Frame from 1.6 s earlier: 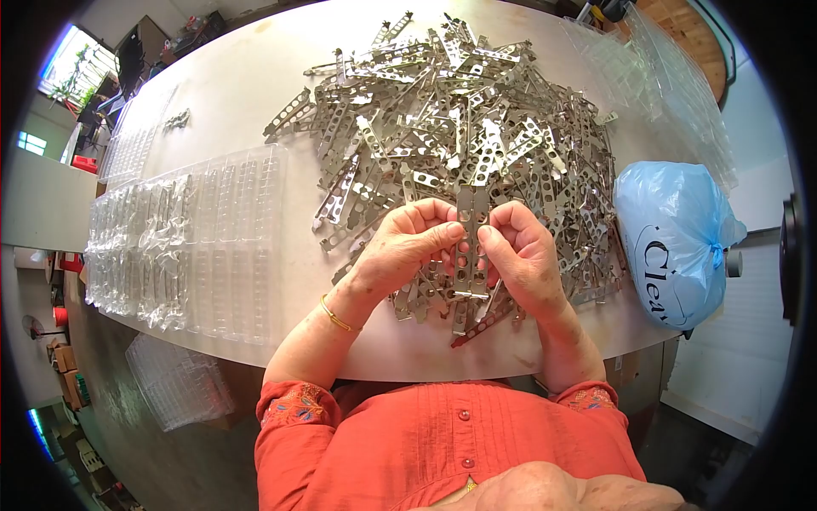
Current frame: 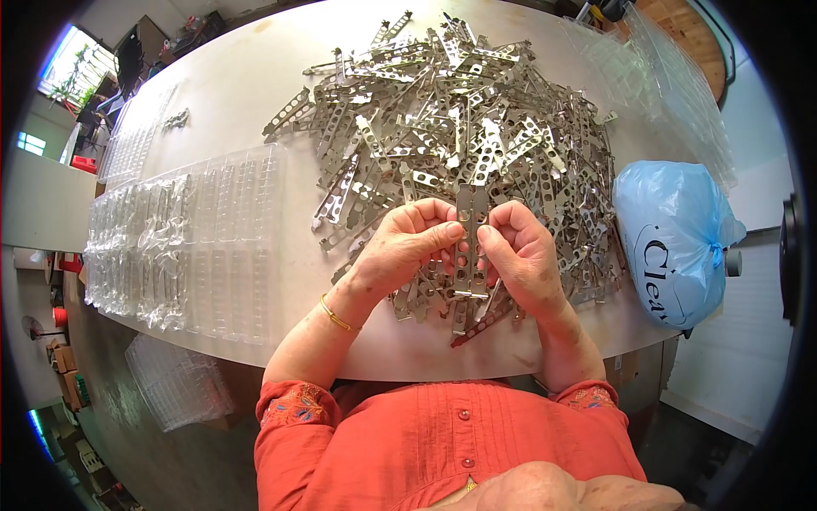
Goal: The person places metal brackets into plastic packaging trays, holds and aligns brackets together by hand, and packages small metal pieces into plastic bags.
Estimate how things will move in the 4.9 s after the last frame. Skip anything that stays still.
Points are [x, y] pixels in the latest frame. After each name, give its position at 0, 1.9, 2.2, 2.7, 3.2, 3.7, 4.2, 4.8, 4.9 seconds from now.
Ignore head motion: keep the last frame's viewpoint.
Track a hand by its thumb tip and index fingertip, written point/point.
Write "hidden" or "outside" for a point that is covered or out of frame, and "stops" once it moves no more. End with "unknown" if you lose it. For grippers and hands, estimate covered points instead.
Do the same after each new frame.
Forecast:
perforated metal bracket: hidden [463, 241] [463, 241] [461, 239] [458, 241] [462, 244] [467, 247] [477, 229] [484, 239]
right hand: [486, 231]/[490, 234] [485, 233]/[490, 236] [484, 233]/[490, 237] [496, 226]/[498, 227] [487, 230]/[491, 234] [479, 234]/[481, 238] [479, 234]/[477, 237] [490, 226]/[498, 204] [493, 228]/[503, 195]

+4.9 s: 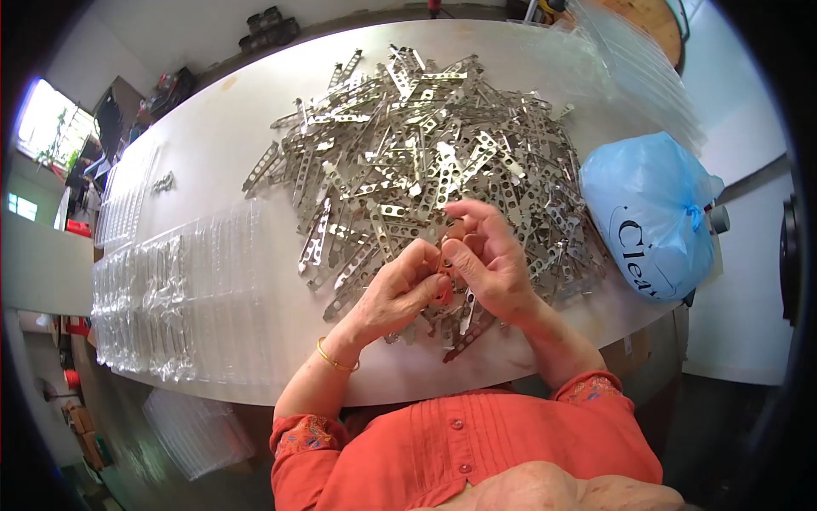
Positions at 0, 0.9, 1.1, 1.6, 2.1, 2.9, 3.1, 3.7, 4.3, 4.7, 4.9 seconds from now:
perforated metal bracket: [447, 258] [447, 255] [454, 250] [442, 256] [453, 264] [453, 259] [444, 269] [387, 272] [350, 234] [361, 228] [363, 225]
small clear plastic bag: hidden hidden hidden hidden hidden [724, 192] [737, 193] [424, 257] [420, 249] [427, 257] [433, 259]
left hand: [446, 276]/[447, 267] [446, 265]/[455, 269] [446, 265]/[452, 273] [448, 269]/[448, 279] [457, 278]/[457, 286] [455, 276]/[453, 290] [450, 273]/[457, 288] [384, 235]/[425, 244] [365, 224]/[374, 220] [386, 230]/[387, 229] [384, 229]/[385, 234]
right hand: [452, 246]/[456, 214] [453, 254]/[467, 216] [465, 251]/[482, 211] [679, 221]/[683, 214] [701, 187]/[703, 179] [739, 203]/[740, 203] [733, 239]/[744, 238] [456, 330]/[459, 326] [467, 305]/[467, 302] [476, 304]/[475, 304] [485, 304]/[487, 303]

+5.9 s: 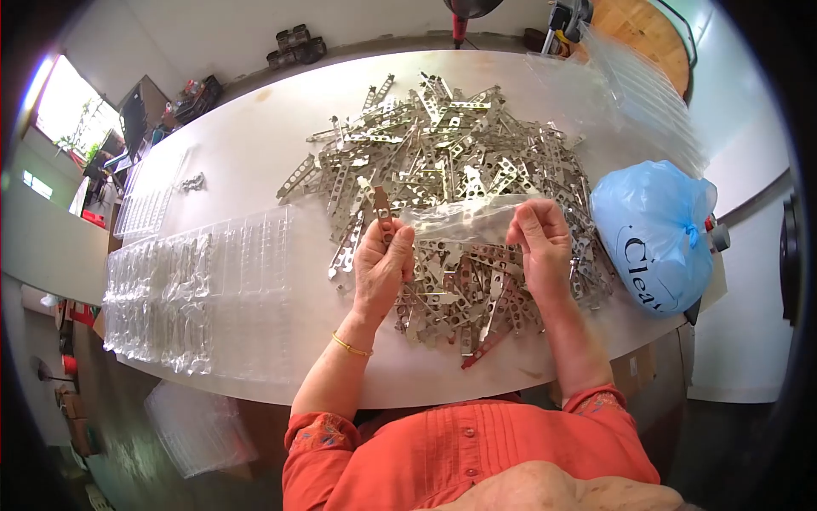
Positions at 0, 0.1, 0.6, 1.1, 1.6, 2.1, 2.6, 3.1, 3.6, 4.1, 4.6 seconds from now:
perforated metal bracket: [386, 224] [383, 225] [394, 225] [391, 227] [408, 231] [409, 228] [422, 239] [451, 249] [458, 268] [463, 270] [474, 275]
small clear plastic bag: [465, 221] [460, 220] [471, 232] [474, 232] [488, 232] [493, 218] [515, 220] [529, 214] [516, 234] [517, 242] [521, 256]
left hand: [408, 228]/[409, 231] [406, 227]/[408, 227] [415, 231]/[419, 229] [410, 227]/[416, 232] [421, 239]/[432, 234] [425, 237]/[431, 214] [438, 245]/[450, 225] [446, 255]/[466, 244] [458, 268]/[463, 237] [471, 276]/[473, 278] [485, 287]/[478, 268]
right hand: [527, 211]/[522, 214] [527, 214]/[523, 216] [529, 226]/[529, 228] [538, 222]/[533, 225] [545, 216]/[538, 219] [545, 219]/[538, 212] [540, 218]/[533, 220] [561, 209]/[552, 211] [539, 222]/[533, 229] [499, 264]/[490, 255] [483, 289]/[478, 284]

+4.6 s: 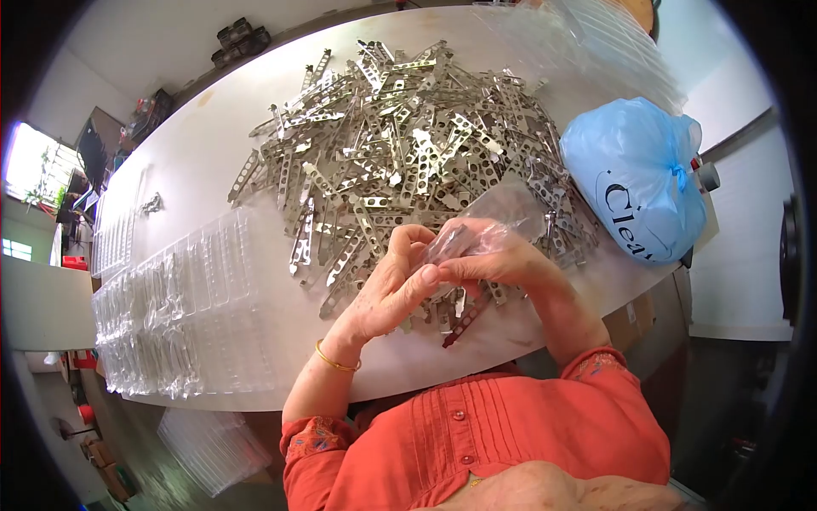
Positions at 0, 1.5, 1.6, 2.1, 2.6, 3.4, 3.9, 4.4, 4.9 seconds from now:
perforated metal bracket: [431, 253] [436, 239] [436, 239] [431, 239] [435, 244] [436, 237] [445, 230] stops
small clear plastic bag: [483, 224] [458, 225] [454, 223] [447, 223] [450, 242] [450, 237] [436, 248] stops
left hand: [441, 268]/[436, 243] [430, 252]/[432, 257] [427, 251]/[431, 257] [419, 247]/[425, 266] [426, 255]/[421, 266] [429, 253]/[430, 255] [404, 236]/[420, 233] [404, 252]/[408, 241] [398, 237]/[401, 234]
right hand: [443, 268]/[439, 260] [455, 239]/[439, 214] [455, 238]/[437, 215] [453, 249]/[436, 234] [447, 255]/[429, 246] [471, 219]/[452, 218] [464, 220]/[460, 224] [473, 203]/[472, 213] [471, 208]/[468, 217]

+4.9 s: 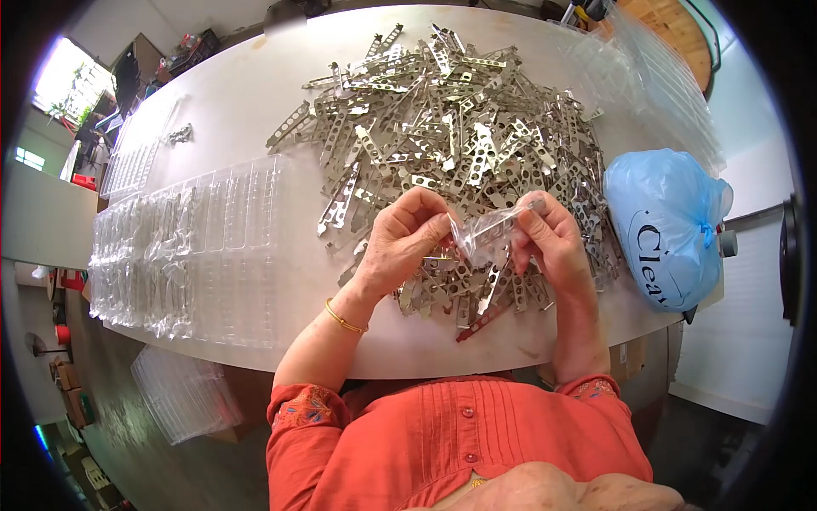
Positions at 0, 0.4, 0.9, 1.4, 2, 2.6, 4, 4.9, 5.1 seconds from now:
perforated metal bracket: [499, 221] [507, 207] [504, 206] [501, 210] [511, 198] [509, 201] [468, 280] [184, 304] [188, 295]
small clear plastic bag: [486, 235] [494, 212] [487, 211] [487, 209] [494, 203] [491, 207] [466, 284] [184, 295] [189, 288]
left hand: [452, 219]/[454, 218] [458, 226]/[451, 223] [440, 210]/[434, 210] [450, 213]/[448, 215] [437, 205]/[439, 209] [450, 220]/[445, 211] [452, 292]/[448, 291] [190, 297]/[188, 298] [197, 291]/[196, 294]
right hand: [528, 209]/[522, 218] [540, 196]/[529, 201] [536, 200]/[528, 204] [525, 212]/[525, 208] [543, 198]/[536, 200] [547, 195]/[537, 200] [477, 278]/[480, 265] [500, 241]/[493, 233] [503, 241]/[495, 234]

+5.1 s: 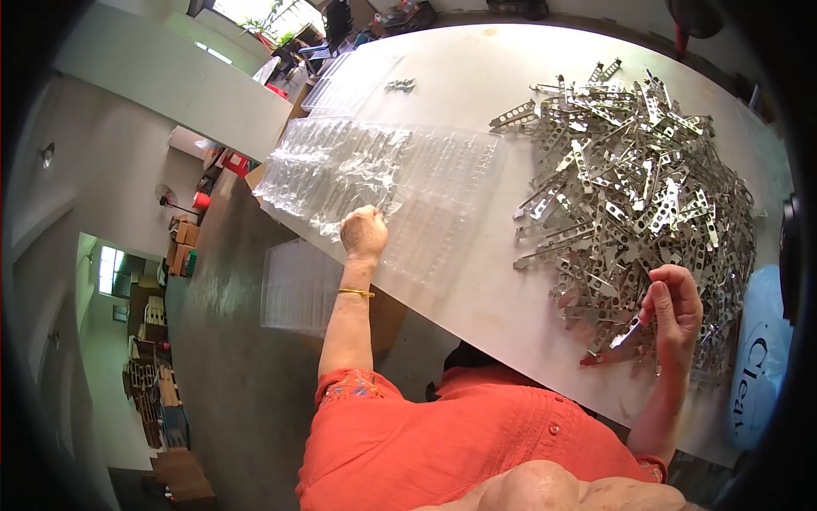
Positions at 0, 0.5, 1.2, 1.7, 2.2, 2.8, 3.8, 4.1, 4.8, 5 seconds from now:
left hand: [382, 214]/[379, 216] [385, 220]/[380, 222] [531, 271]/[516, 279] [604, 362]/[573, 363] [606, 355]/[580, 360] [605, 354]/[580, 360] [582, 316]/[606, 304] [587, 318]/[610, 305] [578, 248]/[583, 248] [579, 255]/[582, 256]
right hand: [660, 283]/[656, 275] [659, 285]/[656, 278] [554, 375]/[568, 374] [552, 408]/[553, 400] [563, 405]/[574, 402] stops

